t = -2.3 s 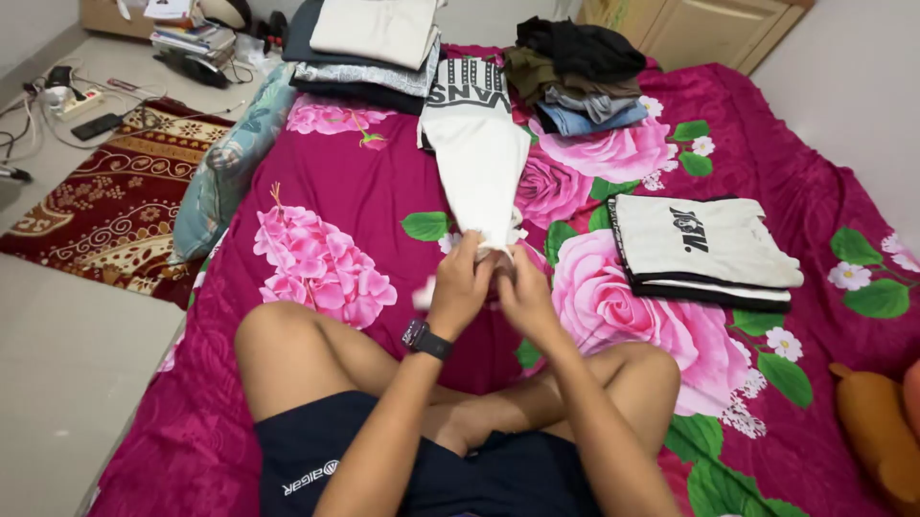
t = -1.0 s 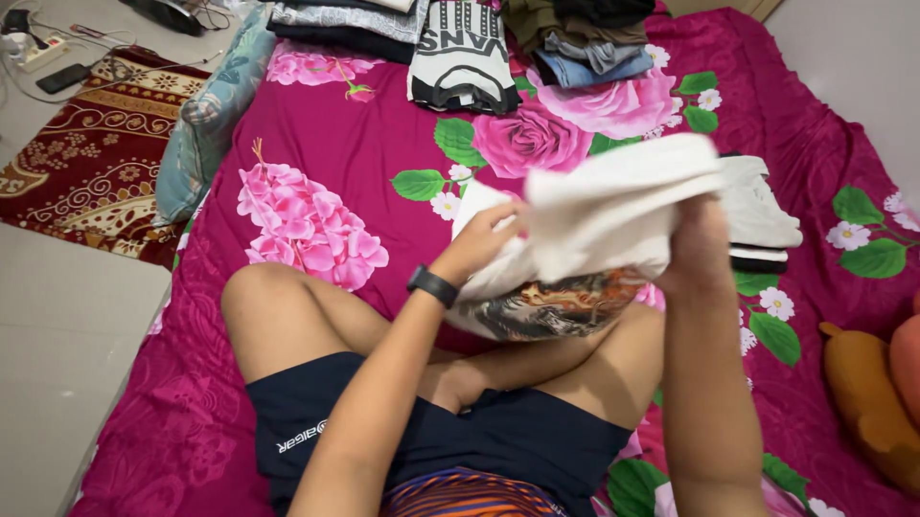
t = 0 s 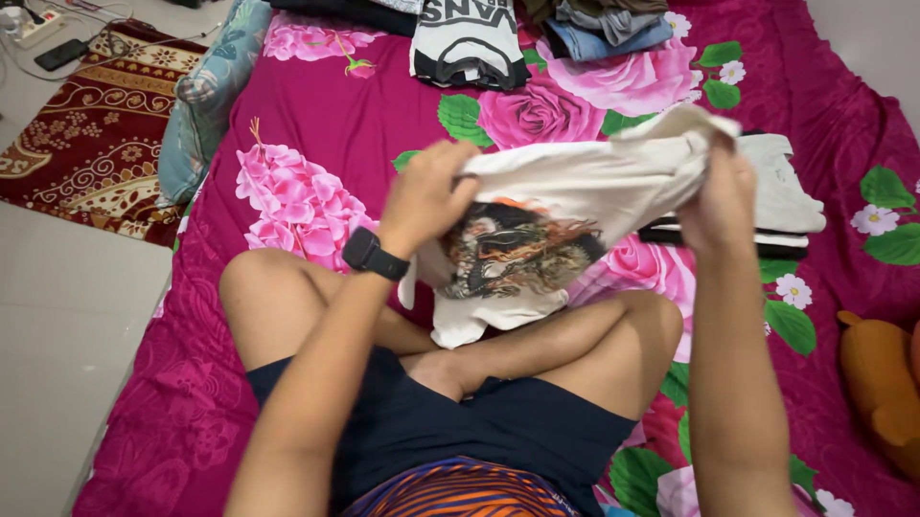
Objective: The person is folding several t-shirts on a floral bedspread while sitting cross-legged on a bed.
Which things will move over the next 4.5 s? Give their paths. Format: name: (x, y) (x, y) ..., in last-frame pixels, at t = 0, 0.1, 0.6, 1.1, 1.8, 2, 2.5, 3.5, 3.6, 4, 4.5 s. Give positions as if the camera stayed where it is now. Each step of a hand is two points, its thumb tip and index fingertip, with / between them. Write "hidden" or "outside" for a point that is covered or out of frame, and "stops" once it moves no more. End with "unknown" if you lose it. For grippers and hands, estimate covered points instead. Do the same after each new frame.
white t-shirt with dragon print: (543, 223) (542, 222) (530, 212) (529, 228) (455, 296) (447, 270) (458, 271) (460, 229) (464, 229) (463, 229) (466, 215)
left hand: (472, 178)/(471, 156) (447, 170)/(445, 150) (301, 125)/(312, 118) (254, 115)/(262, 103) (270, 189)/(281, 196) (275, 130)/(279, 139) (308, 125)/(293, 124) (293, 199)/(276, 198) (293, 197)/(277, 198) (325, 199)/(330, 195) (326, 212)/(310, 196)
right hand: (707, 133)/(676, 138) (755, 125)/(724, 130) (840, 116)/(824, 102) (828, 137)/(811, 126) (616, 233)/(605, 242) (600, 172)/(590, 180) (608, 158)/(602, 164) (613, 257)/(615, 260) (619, 256)/(628, 259) (501, 341)/(511, 339) (520, 290)/(523, 286)

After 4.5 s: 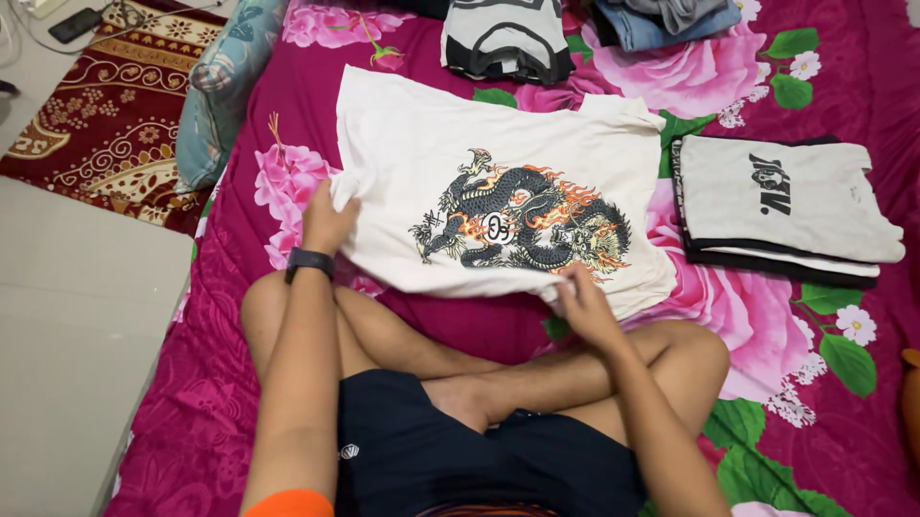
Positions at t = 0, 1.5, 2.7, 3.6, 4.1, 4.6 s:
white t-shirt with dragon print: (500, 201) (490, 229) (482, 243) (482, 243) (478, 275) (478, 239)
left hand: (357, 201)/(342, 183) (335, 252)/(306, 260) (336, 213)/(333, 194) (360, 149)/(349, 131) (416, 141)/(422, 127) (580, 143)/(576, 138)
right hand: (555, 287)/(557, 281) (537, 328)/(547, 337) (537, 302)/(535, 300) (587, 179)/(613, 162) (621, 167)/(633, 163) (655, 115)/(650, 120)

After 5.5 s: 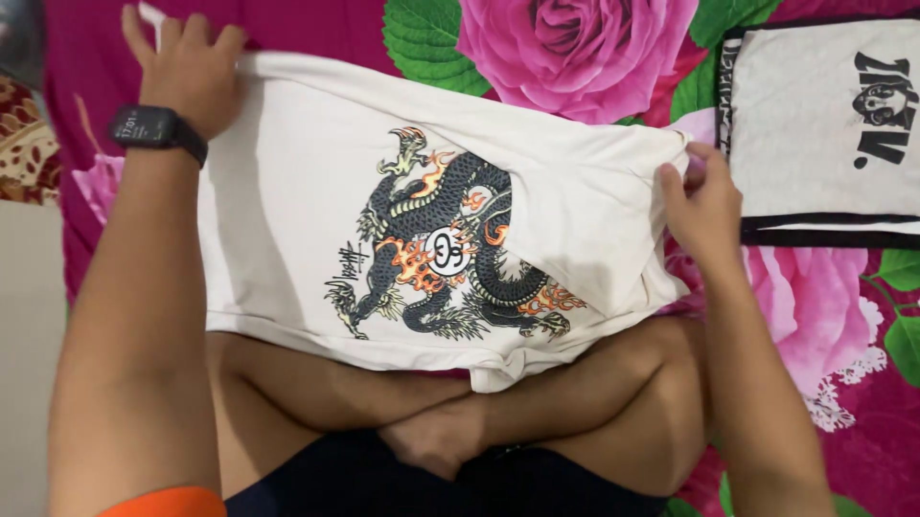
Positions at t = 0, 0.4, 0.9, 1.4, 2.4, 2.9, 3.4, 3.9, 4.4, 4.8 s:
white t-shirt with dragon print: (443, 230) (436, 238) (431, 244) (430, 240) (428, 191) (425, 151) (424, 139) (419, 148) (417, 147) (426, 145)
left hand: (220, 81)/(236, 60) (176, 111)/(191, 91) (116, 125)/(137, 122) (152, 172)/(157, 156) (104, 57)/(102, 54) (274, 34)/(264, 20) (567, 120)/(548, 122) (551, 66)/(553, 67) (539, 67)/(521, 43) (454, 220)/(460, 176)
right hand: (660, 175)/(682, 154) (694, 159)/(719, 136) (702, 177)/(723, 150) (651, 207)/(678, 182) (709, 66)/(724, 65) (689, 53)/(734, 13) (674, 148)/(706, 113) (715, 70)/(732, 49) (670, 90)/(696, 76) (642, 186)/(671, 175)

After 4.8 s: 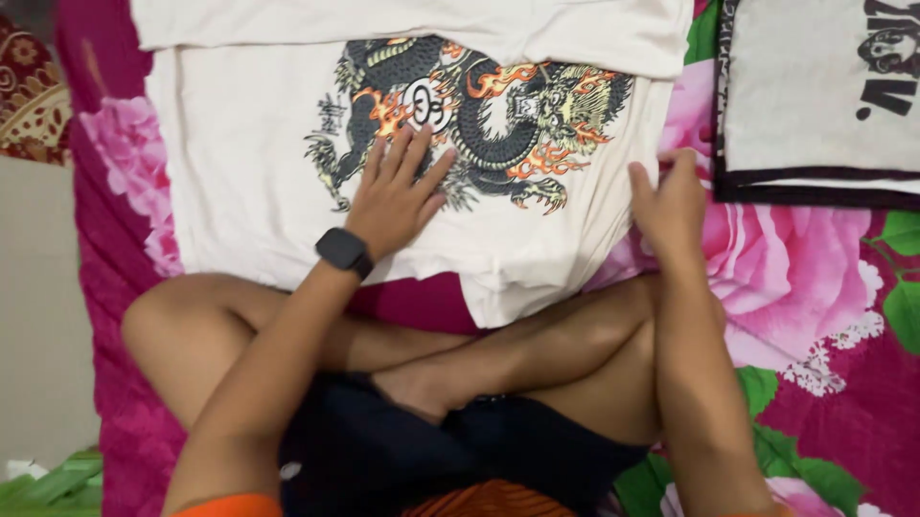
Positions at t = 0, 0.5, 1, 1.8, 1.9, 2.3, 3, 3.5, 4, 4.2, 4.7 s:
white t-shirt with dragon print: (414, 118) (418, 146) (420, 128) (432, 130) (426, 131) (433, 126) (417, 129) (409, 88) (414, 94) (410, 86) (417, 75)
left hand: (442, 193)/(447, 149) (317, 256)/(270, 182) (196, 188)/(161, 172) (192, 75)/(137, 54) (177, 73)/(111, 50) (254, 202)/(153, 139) (169, 190)/(151, 167) (128, 115)/(127, 100) (169, 123)/(142, 116) (163, 124)/(141, 114) (194, 89)/(190, 27)
right hand: (635, 166)/(666, 155) (657, 201)/(687, 197) (572, 255)/(607, 222) (576, 261)/(605, 230) (579, 256)/(605, 228) (566, 253)/(620, 216) (599, 246)/(600, 215) (675, 114)/(692, 103) (668, 138)/(680, 135) (649, 142)/(667, 131) (554, 142)/(544, 118)

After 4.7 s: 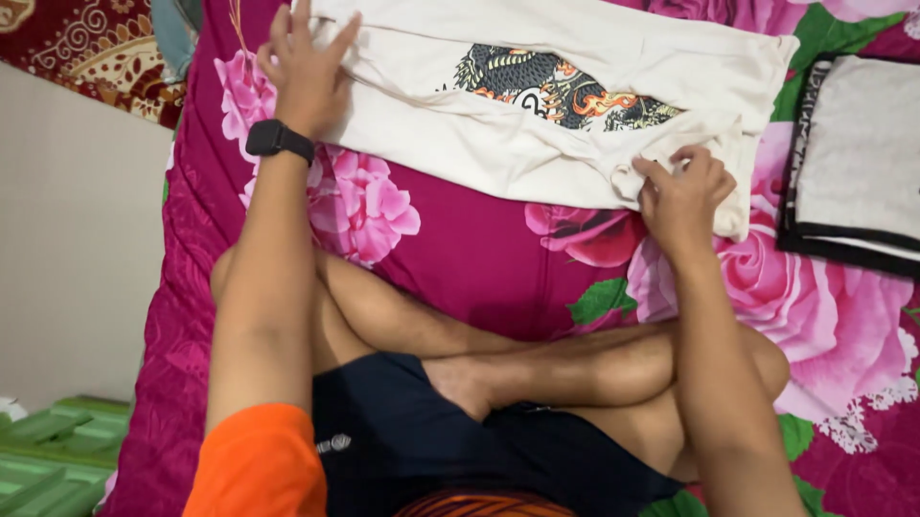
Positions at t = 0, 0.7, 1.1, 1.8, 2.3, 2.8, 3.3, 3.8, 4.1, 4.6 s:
white t-shirt with dragon print: (535, 101) (517, 84) (519, 95) (525, 105) (521, 161) (523, 160) (523, 157) (517, 152) (520, 146) (528, 158)
left hand: (326, 74)/(345, 19) (334, 65)/(300, 27) (307, 88)/(291, 76) (301, 119)/(275, 115) (312, 162)/(280, 130) (308, 133)/(287, 118) (288, 105)/(256, 83) (290, 184)/(264, 140) (308, 165)/(273, 131) (627, 143)/(623, 122)
right hand: (650, 185)/(647, 161) (709, 146)/(749, 124) (757, 194)/(751, 198) (748, 213)/(758, 210) (726, 259)/(749, 258) (728, 254)/(753, 252) (733, 254)/(754, 253) (739, 251)/(756, 243) (735, 243)/(761, 235) (719, 163)/(739, 159)

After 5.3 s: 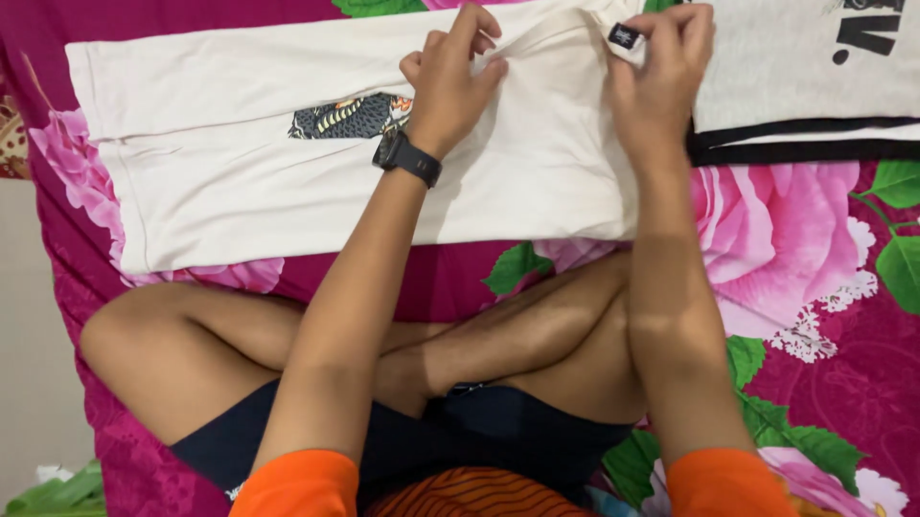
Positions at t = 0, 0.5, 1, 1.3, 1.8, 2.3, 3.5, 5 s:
white t-shirt with dragon print: (367, 132) (376, 121) (368, 128) (366, 136) (365, 136) (367, 135) (367, 135) (486, 112)
left hand: (503, 68)/(496, 41) (511, 158)/(481, 124) (494, 158)/(497, 138) (490, 161)/(492, 143) (480, 146)/(468, 128) (512, 156)/(499, 118) (169, 130)/(132, 98) (538, 6)/outside
right hand: (624, 50)/(639, 33) (630, 112)/(660, 99) (613, 118)/(644, 89) (620, 115)/(652, 78) (670, 104)/(666, 97) (551, 126)/(581, 75) (502, 155)/(521, 100) (678, 59)/(620, 60)

